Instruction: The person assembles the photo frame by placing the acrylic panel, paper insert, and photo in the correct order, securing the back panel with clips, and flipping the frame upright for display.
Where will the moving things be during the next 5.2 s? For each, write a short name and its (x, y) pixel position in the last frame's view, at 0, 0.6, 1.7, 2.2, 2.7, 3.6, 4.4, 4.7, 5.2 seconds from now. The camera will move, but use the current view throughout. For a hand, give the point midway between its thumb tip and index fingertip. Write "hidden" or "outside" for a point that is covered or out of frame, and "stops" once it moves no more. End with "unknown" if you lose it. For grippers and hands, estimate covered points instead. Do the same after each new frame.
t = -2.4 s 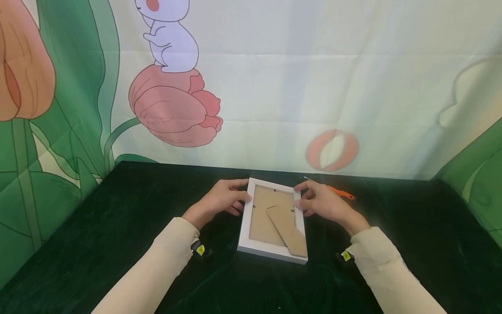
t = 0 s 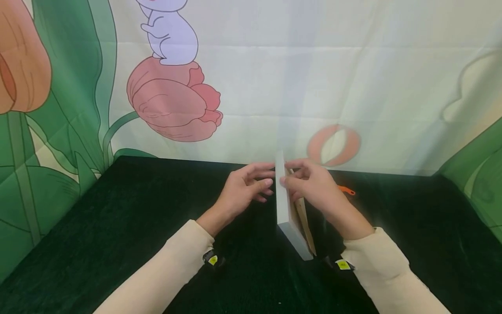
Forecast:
white-grey photo frame: (291, 208) (292, 201) (302, 196) (298, 187) (283, 179) (281, 183) (276, 190) (276, 193) (276, 194)
left hand: (272, 172) (272, 186) (274, 193) (265, 175) (250, 162) (252, 167) (250, 172) (250, 174) (250, 180)
right hand: (281, 170) (288, 167) (304, 161) (309, 153) (305, 161) (302, 171) (297, 177) (297, 179) (297, 184)

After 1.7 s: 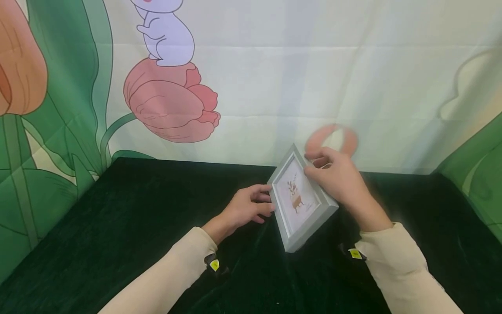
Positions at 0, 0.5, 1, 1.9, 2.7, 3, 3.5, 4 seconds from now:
white-grey photo frame: (300, 196) (296, 187) (281, 179) (279, 183) (274, 190) (274, 193) stops
left hand: (272, 193) (263, 175) (248, 163) (250, 167) (248, 173) (248, 174) (248, 181) (251, 183)
right hand: (302, 161) (307, 153) (303, 161) (300, 171) (296, 177) (295, 179) (295, 184) (296, 184)

